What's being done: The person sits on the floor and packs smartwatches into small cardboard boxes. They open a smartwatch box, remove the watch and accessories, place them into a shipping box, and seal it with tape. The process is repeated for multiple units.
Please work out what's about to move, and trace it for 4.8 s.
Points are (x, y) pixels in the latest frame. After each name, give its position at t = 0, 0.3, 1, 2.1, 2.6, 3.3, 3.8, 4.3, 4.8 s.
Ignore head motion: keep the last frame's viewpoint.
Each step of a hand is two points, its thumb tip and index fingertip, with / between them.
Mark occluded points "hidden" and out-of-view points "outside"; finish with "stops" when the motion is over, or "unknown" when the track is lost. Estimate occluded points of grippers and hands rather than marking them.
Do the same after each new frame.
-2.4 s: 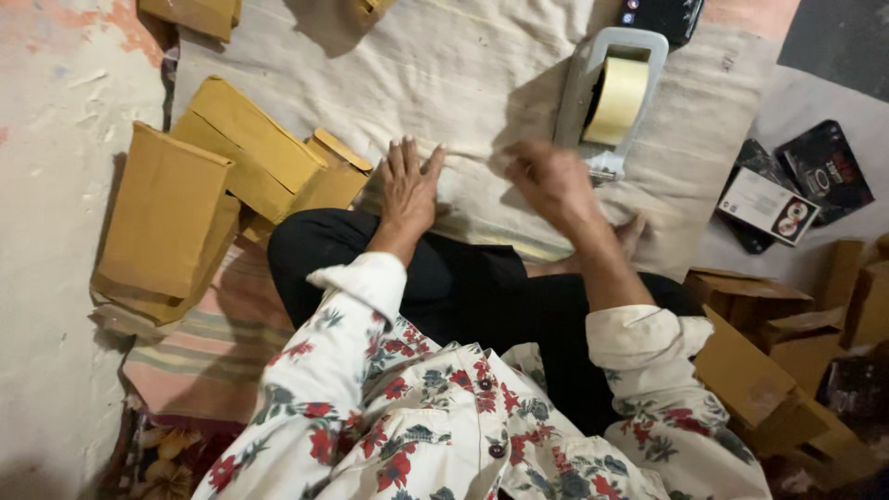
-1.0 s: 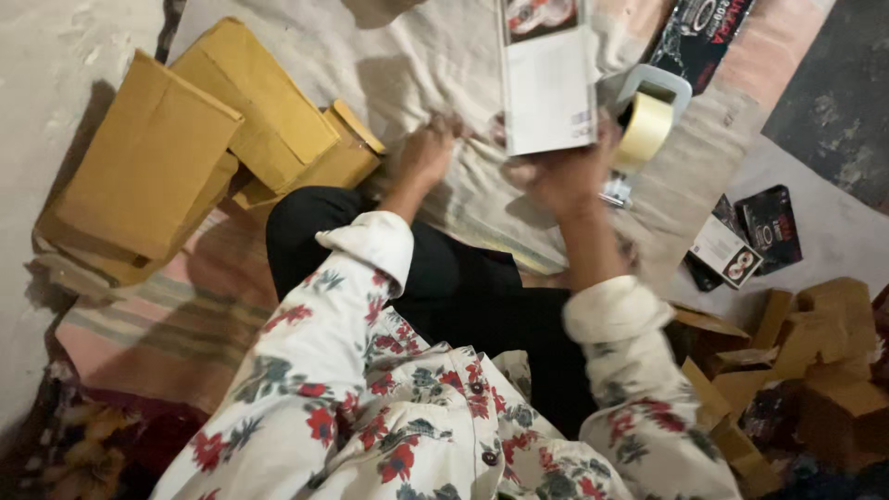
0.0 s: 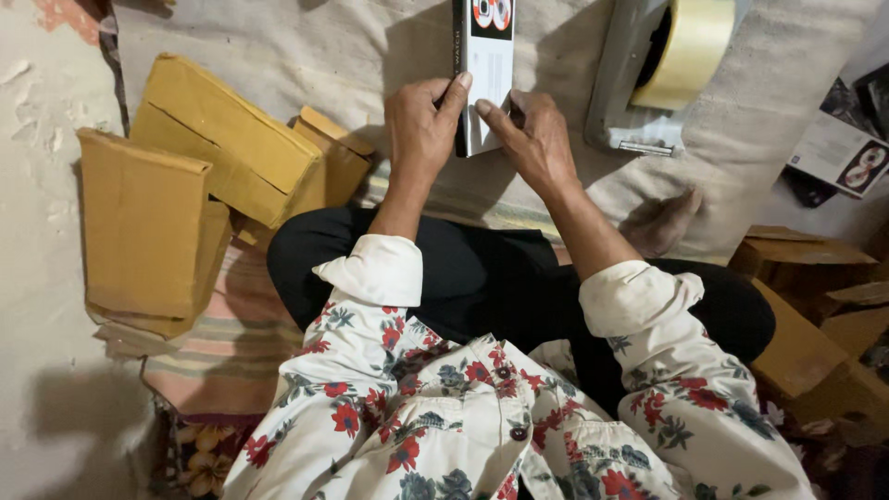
black smartwatch box lid: (461, 69) (478, 68) (480, 74) (405, 51) stops
white smartwatch box tray: (489, 69) (501, 66) (501, 79) (493, 84) (459, 55) (516, 90) (435, 62) (433, 61) (480, 82)
smartwatch body: hidden hidden hidden (501, 14) (551, 77) (551, 77) (551, 77) (539, 81) (585, 85)
white charging cable: hidden hidden hidden (487, 78) (494, 53) (494, 53) (494, 53) (494, 53) hidden
short black watch strap: hidden hidden hidden (499, 132) (488, 99) hidden hidden hidden hidden
left hand: (468, 73)/(455, 111) (489, 84)/(478, 102) (492, 90)/(463, 102) (492, 87)/(505, 76) (491, 74)/outside (468, 72)/(486, 59) (394, 34)/(409, 39) (394, 31)/(416, 47) (448, 51)/(463, 76)
right hand: (486, 102)/(507, 117) (497, 91)/(498, 103) (528, 86)/(515, 92) (514, 102)/(504, 96) (546, 105)/(547, 105) (540, 80)/(531, 88) (546, 92)/(586, 54) (522, 88)/(552, 58) (688, 60)/(591, 41)

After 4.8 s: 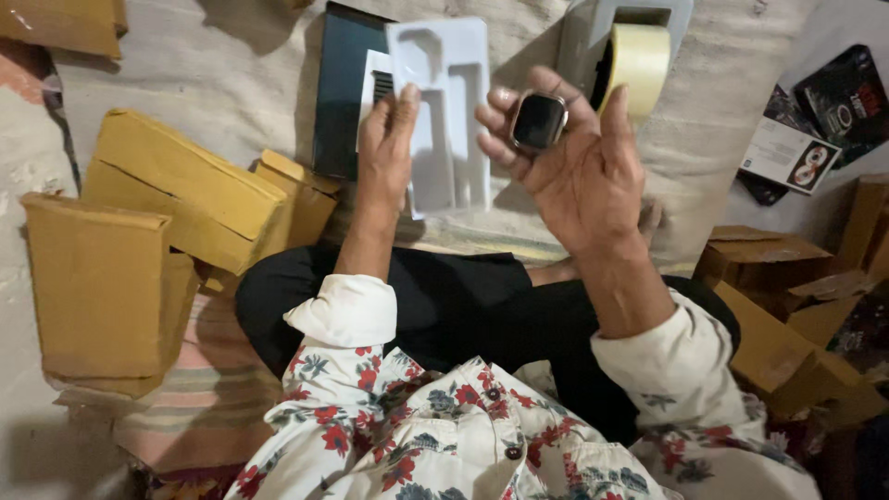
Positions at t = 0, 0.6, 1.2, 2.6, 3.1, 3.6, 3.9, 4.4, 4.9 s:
white smartwatch box tray: (442, 118) (460, 127) stops
smartwatch body: (538, 121) (519, 137) (507, 137) (550, 174) (518, 149) (532, 145) (532, 146) (532, 146) (513, 126)
left hand: (408, 91)/(426, 112) (427, 99)/(444, 106) (431, 96)/(449, 104) stops
right hand: (631, 94)/(540, 79) (624, 106)/(511, 98) (647, 99)/(500, 91) (574, 96)/(511, 147) (524, 142)/(510, 124) (507, 142)/(504, 137) (525, 119)/(526, 146) (591, 88)/(523, 127) (528, 128)/(514, 102)

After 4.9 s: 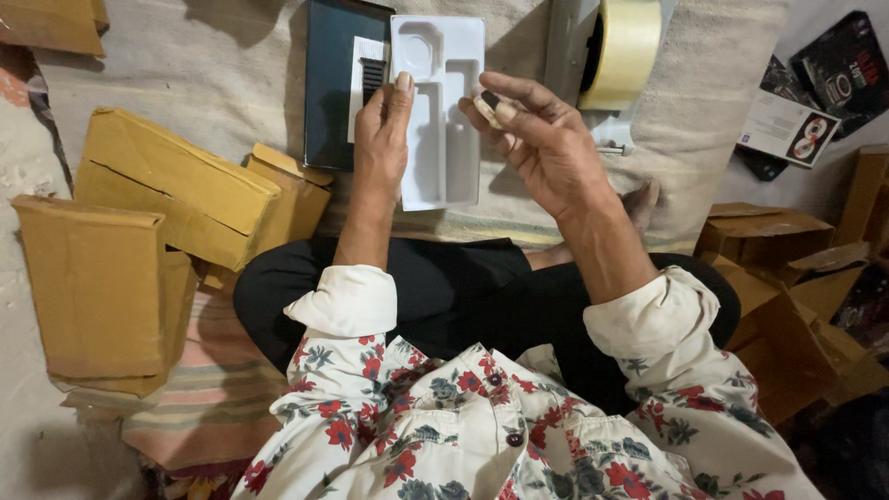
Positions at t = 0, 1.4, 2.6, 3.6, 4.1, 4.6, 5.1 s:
white smartwatch box tray: (438, 112) (468, 142) (261, 93) (562, 83) (510, 86) (493, 96) (516, 86)
smartwatch body: (490, 108) (470, 80) hidden hidden (493, 15) (477, 24) (521, 11)
white charging cable: hidden (422, 92) (422, 92) (433, 86) (445, 84) (458, 81) (478, 87)
left hand: (404, 79)/(425, 97) (446, 101)/(457, 118) (142, 69)/(158, 40) (418, 74)/(405, 82) (408, 95)/(398, 96) (462, 114)/(440, 118) (399, 62)/(388, 55)
right hand: (505, 109)/(490, 84) (501, 101)/(495, 92) (465, 156)/(449, 128) (610, 40)/(598, 21) (535, 74)/(532, 59) (512, 88)/(510, 73) (545, 68)/(541, 52)

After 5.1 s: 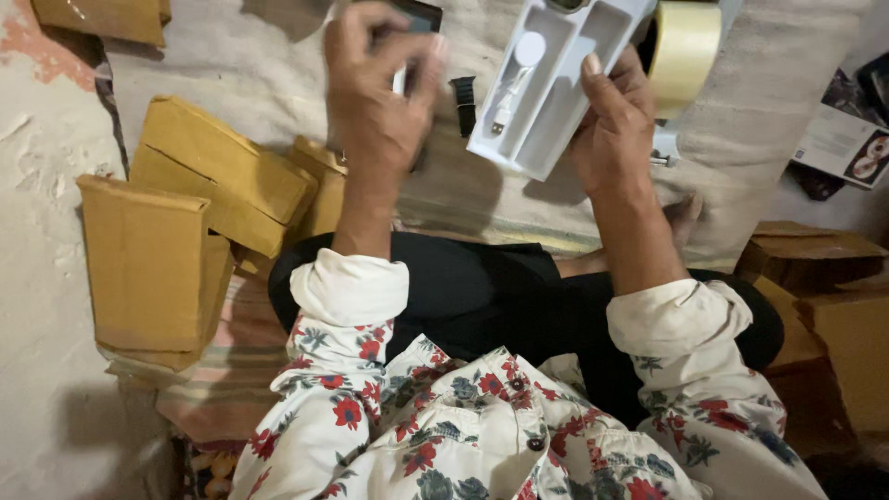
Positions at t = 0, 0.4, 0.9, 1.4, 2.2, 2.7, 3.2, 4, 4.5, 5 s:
white smartwatch box tray: (556, 81) (553, 82) (575, 85) (571, 86) (533, 83) (533, 85) (637, 67) (509, 91) (547, 91) (543, 83)
smartwatch body: (567, 3) (560, 8) hidden hidden (512, 10) (539, 6) (521, 13) (492, 24) (538, 11) (541, 3)
white charging cable: (517, 81) (517, 76) (543, 79) (538, 84) (510, 92) (494, 96) (588, 66) (536, 103) (506, 125) (502, 109)
long black ribbed watch strap: (405, 99) (405, 99) (405, 99) (422, 83) (513, 102) (543, 106) (653, 82) (508, 135) (548, 132) (552, 121)
short black watch strap: (464, 106) (464, 106) (464, 106) (464, 106) (464, 106) (464, 106) (476, 95) (527, 90) (570, 80) (570, 64)
white paper leaflet: (393, 80) (393, 80) (393, 80) (393, 80) (393, 80) (393, 80) (393, 80) (393, 80) (393, 80) (420, 81)
left hand: (438, 52)/(428, 44) (515, 90)/(511, 56) (397, 76)/(388, 82) (404, 97)/(400, 96) (522, 90)/(509, 88) (457, 50)/(450, 60) (462, 95)/(453, 90) (516, 112)/(508, 109) (394, 57)/(370, 58) (395, 88)/(384, 72)
right hand: (588, 63)/(585, 46) (592, 60)/(581, 43) (631, 53)/(614, 37) (625, 55)/(612, 37) (566, 77)/(549, 57) (587, 72)/(574, 69) (718, 34)/(706, 28) (551, 84)/(530, 74) (592, 73)/(579, 46) (589, 72)/(584, 37)

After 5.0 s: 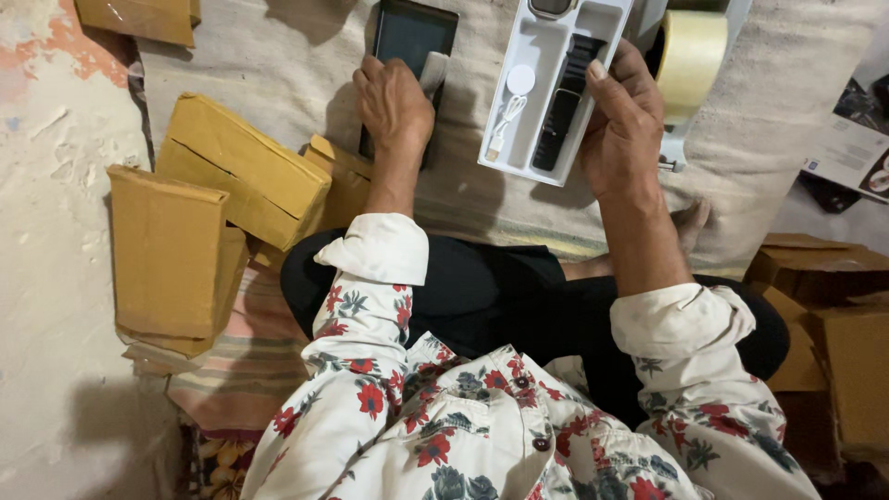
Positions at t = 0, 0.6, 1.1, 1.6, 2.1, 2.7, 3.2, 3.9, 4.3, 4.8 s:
black smartwatch box lid: (414, 56) (414, 56) (414, 56) (488, 61) (485, 83) (435, 56) (468, 11) (669, 20) (665, 5) (508, 118)
white smartwatch box tray: (551, 83) (531, 82) (518, 85) (544, 78) (589, 59) (602, 41) (580, 43) (593, 85) hidden hidden
smartwatch body: (550, 6) (510, 17) (518, 5) outside outside outside outside hidden hidden hidden
white charging cable: (511, 108) (492, 114) (475, 119) (499, 116) (530, 82) (541, 50) (525, 53) hidden hidden hidden
long black ribbed watch strap: (560, 114) (532, 98) (520, 150) (540, 152) (554, 137) (531, 119) (501, 122) hidden hidden hidden
short black watch strap: (578, 65) (538, 79) (556, 73) (585, 61) hidden hidden hidden hidden hidden hidden
white paper leaflet: (432, 76) (501, 41) (536, 83) (573, 68) (620, 52) (634, 40) (627, 56) hidden hidden hidden
left hand: (406, 90)/(395, 75) (511, 92)/(505, 49) (442, 51)/outside (472, 90)/(452, 50) (502, 89)/(436, 55) (453, 90)/(403, 3) (448, 79)/outside (567, 88)/outside (571, 116)/outside (497, 109)/(459, 53)
right hand: (597, 72)/(592, 39) (543, 96)/(544, 62) (560, 86)/(554, 56) (569, 75)/(582, 41) (619, 62)/(632, 27) (619, 71)/(618, 44) (592, 86)/(599, 57) (575, 91)/(575, 74) (631, 73)/(587, 41) (539, 103)/(534, 92)

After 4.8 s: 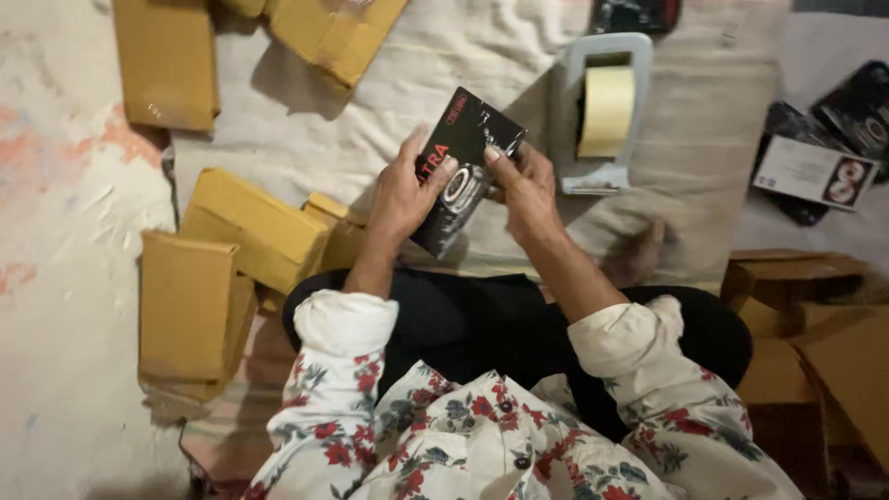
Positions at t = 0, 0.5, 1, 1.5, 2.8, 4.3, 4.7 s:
black smartwatch box lid: (458, 169) (458, 165) (468, 165) (468, 165) (468, 165) (473, 119) (417, 170)
brown cardboard shipping box: (167, 60) (167, 60) (141, 136) (95, 165) (374, 198) (227, 276) (237, 267)
left hand: (454, 164)/(420, 123) (428, 147)/(397, 122) (200, 123)/(179, 110) (70, 149)/(73, 138) (422, 160)/(430, 146) (373, 147)/(391, 142) (382, 139)/(392, 149)
right hand: (490, 156)/(487, 148) (472, 186)/(487, 154) (465, 193)/(458, 183) (434, 207)/(439, 165) (510, 139)/(508, 159) (469, 173)/(475, 133) (416, 199)/(425, 163)

